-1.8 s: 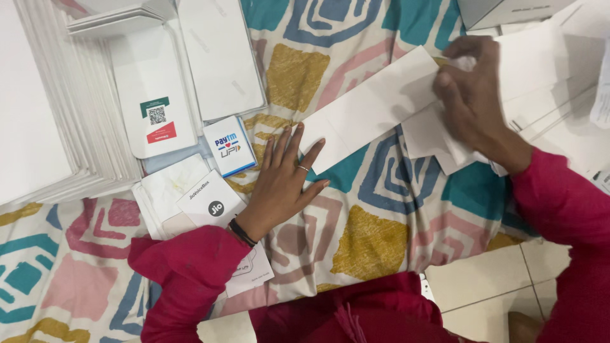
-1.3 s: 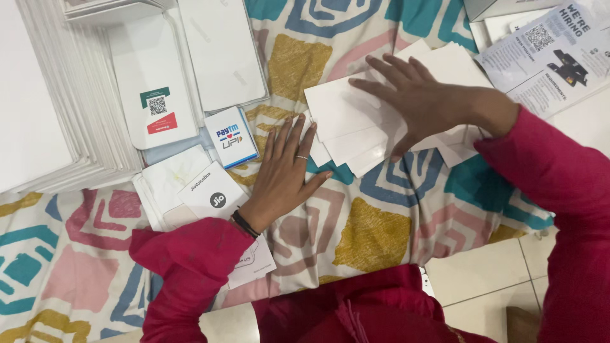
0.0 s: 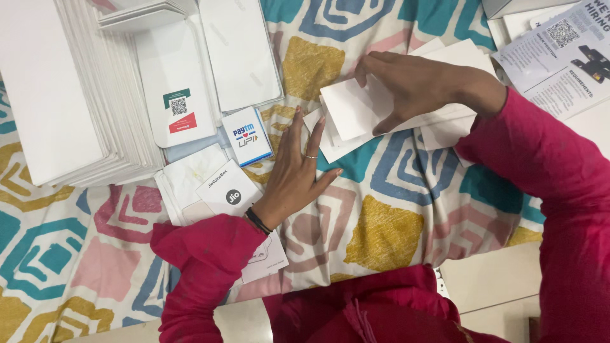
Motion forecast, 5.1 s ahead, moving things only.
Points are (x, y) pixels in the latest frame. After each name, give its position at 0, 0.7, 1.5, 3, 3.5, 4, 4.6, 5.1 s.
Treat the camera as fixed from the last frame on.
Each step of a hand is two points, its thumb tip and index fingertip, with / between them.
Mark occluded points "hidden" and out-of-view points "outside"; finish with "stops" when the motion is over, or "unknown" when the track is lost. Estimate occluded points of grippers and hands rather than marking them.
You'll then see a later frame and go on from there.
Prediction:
bunch of long white cards: (391, 95) (367, 66) (314, 5) (16, 89) (18, 85) (47, 91) stops
bunch of long white cards: (448, 81) (448, 81) (448, 81) (448, 81) (448, 81) (448, 81) (421, 116) (369, 38)
left hand: (339, 170)/(318, 117) (356, 164)/(310, 96) (306, 30)/outside (70, 93)/outside (67, 112)/outside (203, 121)/(129, 60) (361, 148)/(350, 101) (329, 56)/(323, 23)
right hand: (381, 134)/(361, 81) (383, 116)/(389, 31) (311, 32)/outside (268, 68)/(258, 50) (272, 68)/(263, 52) (367, 114)/(346, 66) (390, 153)/(372, 94) (371, 45)/outside

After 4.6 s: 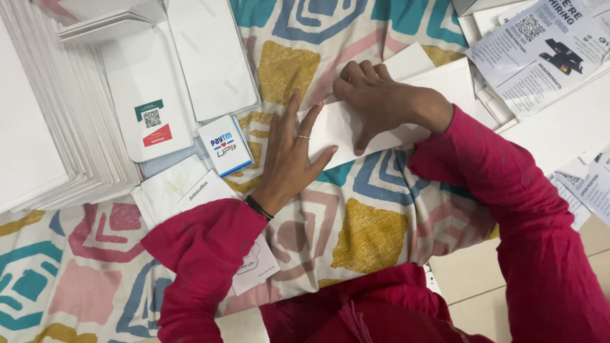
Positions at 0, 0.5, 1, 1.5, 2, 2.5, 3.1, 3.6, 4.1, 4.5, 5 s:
long white card: (343, 109) (343, 109) (343, 109) (343, 109) (343, 109) (343, 109) (343, 109) (343, 109) (359, 106) (356, 99) (353, 100)
bunch of long white cards: (391, 112) (322, 39) (307, 27) (254, 41) outside outside (24, 120) stops
left hand: (334, 148)/(318, 102) (278, 61)/(273, 27) (294, 48)/(238, 6) (244, 82)/(196, 46) outside outside outside (322, 158)/(298, 104) (328, 158)/(305, 105) (333, 147)/(303, 104) (331, 148)/(295, 105)
right hand: (365, 151)/(343, 93) (321, 47)/outside (326, 29)/outside (274, 74)/(290, 15) outside outside/(1, 69) (24, 116)/(20, 52) (350, 136)/(324, 95) (410, 123)/(397, 74) (439, 133)/(429, 65) (461, 155)/(431, 99)

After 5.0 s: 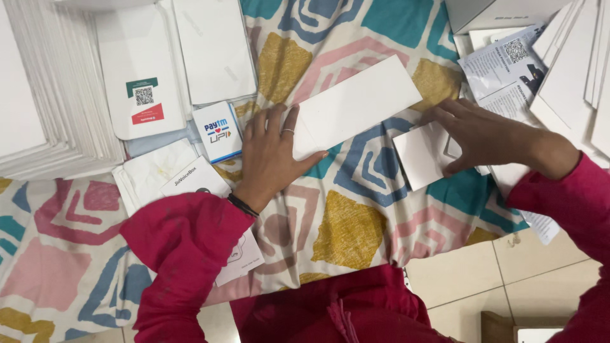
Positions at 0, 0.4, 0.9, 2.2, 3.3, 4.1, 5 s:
long white card: (351, 109) (351, 109) (351, 109) (360, 142) outside (293, 5) outside
bunch of long white cards: (457, 148) (453, 141) (391, 117) (367, 139) outside hidden outside
left hand: (324, 155)/(293, 109) (325, 155)/(291, 108) (327, 159)/(290, 109) (321, 152)/(315, 150) outside outside (303, 12)/outside
right hand: (446, 175)/(422, 119) (448, 170)/(425, 112) (383, 141)/(363, 85) (346, 163)/(317, 95) outside outside (310, 6)/outside

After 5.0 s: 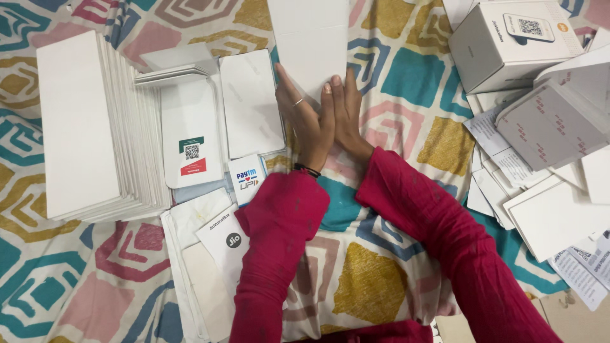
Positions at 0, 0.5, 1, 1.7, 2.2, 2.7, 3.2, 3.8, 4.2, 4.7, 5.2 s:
long white card: (311, 48) (308, 61) (120, 116) (67, 132) (140, 133) stops
bunch of long white cards: (311, 46) (311, 49) (134, 92) (70, 120) (78, 144) stops
pile of loose white cards and papers: (539, 195) (539, 195) (539, 195) (539, 195) (539, 195) (539, 195) (539, 181) (543, 179) (533, 184) (531, 174) (437, 207)
"We're hiring" flyer: (505, 148) (505, 148) (505, 148) (505, 148) (505, 148) (505, 148) (505, 148) (505, 148) (505, 148) (492, 135) (373, 146)
bunch of folded QR code stands: (555, 122) (555, 122) (555, 122) (555, 122) (555, 122) (555, 122) (555, 122) (555, 122) (555, 122) (555, 122) (439, 121)
left hand: (329, 85)/(275, 63) (346, 82)/(265, 48) (177, 79)/(107, 54) (103, 122)/(41, 132) (254, 151)/(214, 108) (359, 207)/(359, 182) (359, 206)/(358, 181) (358, 206)/(358, 180) (358, 206)/(357, 180) (360, 207)/(358, 181) (337, 189)/(325, 153)
right hand: (334, 79)/(333, 69) (343, 85)/(322, 75) (313, 94)/(298, 111) (306, 98)/(296, 114) (321, 141)/(314, 128) (483, 211)/(483, 182) (512, 214)/(530, 196) (526, 215)/(537, 192) (538, 211)/(540, 181) (513, 181)/(513, 166) (374, 216)/(368, 184)

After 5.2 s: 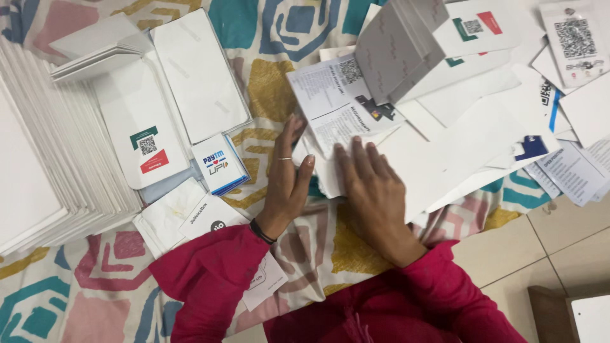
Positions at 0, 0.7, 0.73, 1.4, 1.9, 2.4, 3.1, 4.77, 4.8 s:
pile of loose white cards and papers: (419, 152) (368, 184) stops
"We're hiring" flyer: (341, 100) (308, 109) (308, 109) (273, 108) (267, 121) stops
folded white QR code stand: (467, 29) (467, 29) (467, 29) (354, 25) (337, 26) (273, 91) (174, 190) (125, 150) (125, 150)
folded white QR code stand: hidden hidden hidden hidden hidden hidden (318, 52) (326, 36) (326, 36)
bunch of folded QR code stands: (410, 57) (294, 63) stops
left hand: (309, 156)/(290, 119) (307, 157)/(296, 128) (311, 159)/(299, 128) (332, 165)/(323, 129) (327, 155)/(317, 129) (281, 160)/(201, 123) (134, 174)/(71, 167) (250, 169)/(222, 135) (251, 168)/(224, 134)
right hand: (355, 177)/(342, 144) (497, 70)/(517, 62) (493, 68)/(512, 60) (378, 60)/(383, 14) (341, 45)/outside unknown

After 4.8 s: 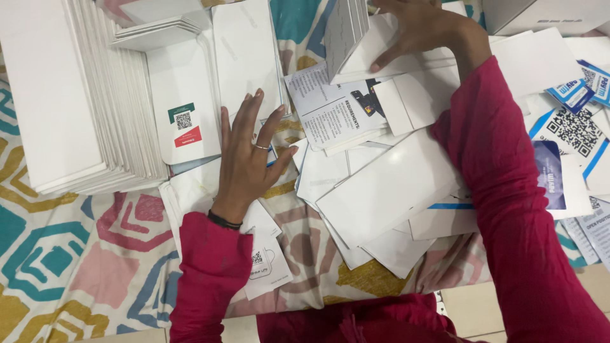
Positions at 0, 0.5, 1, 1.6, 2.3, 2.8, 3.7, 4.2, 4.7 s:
folded white QR code stand: (391, 38) hidden hidden (181, 112) (179, 106) (179, 106) (179, 106) hidden hidden
bunch of folded QR code stands: (362, 48) (362, 48) (362, 48) (362, 48) (376, 45) (395, 36) (223, 128) (183, 123) (176, 124)
left hand: (293, 149)/(278, 110) (283, 137)/(268, 111) (310, 176)/(294, 170) (254, 140)/(230, 105) (252, 134)/(234, 102) (364, 74)/(332, 30) (236, 163)/(180, 124) (224, 173)/(194, 134) (217, 176)/(208, 138)

